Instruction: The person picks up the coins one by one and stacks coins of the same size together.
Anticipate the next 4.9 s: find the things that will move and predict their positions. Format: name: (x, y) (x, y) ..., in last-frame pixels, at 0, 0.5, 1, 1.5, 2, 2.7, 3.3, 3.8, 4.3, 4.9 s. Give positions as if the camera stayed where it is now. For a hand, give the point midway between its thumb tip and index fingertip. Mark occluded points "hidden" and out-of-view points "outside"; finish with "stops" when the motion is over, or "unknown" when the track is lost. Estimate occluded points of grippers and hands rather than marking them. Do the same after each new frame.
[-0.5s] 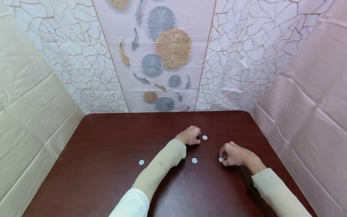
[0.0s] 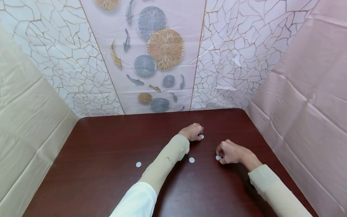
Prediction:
small silver coin: (202, 136) (201, 139) (202, 140) (205, 142) (210, 152) (215, 156) (215, 157) stops
left hand: (204, 136) (204, 138) (205, 139) (206, 143) (212, 152) (217, 156) stops

